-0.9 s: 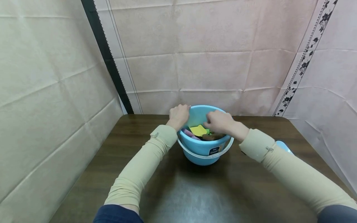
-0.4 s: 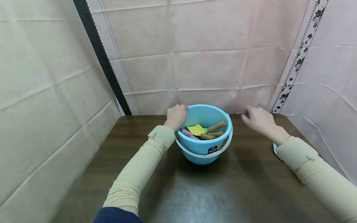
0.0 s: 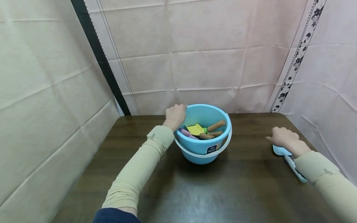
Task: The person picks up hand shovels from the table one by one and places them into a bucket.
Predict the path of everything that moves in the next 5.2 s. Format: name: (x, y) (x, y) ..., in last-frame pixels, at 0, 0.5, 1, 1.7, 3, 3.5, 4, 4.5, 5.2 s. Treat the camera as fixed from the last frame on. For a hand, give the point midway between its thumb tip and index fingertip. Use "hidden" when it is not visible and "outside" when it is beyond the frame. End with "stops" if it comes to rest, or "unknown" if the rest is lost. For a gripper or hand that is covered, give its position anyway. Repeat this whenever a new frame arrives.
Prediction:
light blue plastic hand shovel: (288, 159) (284, 155) (281, 153) (275, 149) (269, 137) (265, 133) (258, 129) (251, 125) (232, 119)
right hand: (269, 137) (282, 154) unknown

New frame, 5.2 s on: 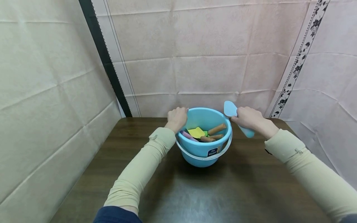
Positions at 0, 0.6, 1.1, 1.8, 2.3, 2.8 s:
light blue plastic hand shovel: (239, 119) (219, 121) (209, 125) (202, 131) (201, 133) (201, 134)
right hand: (236, 120) (216, 121) (204, 125) (198, 130) (197, 133) (197, 134)

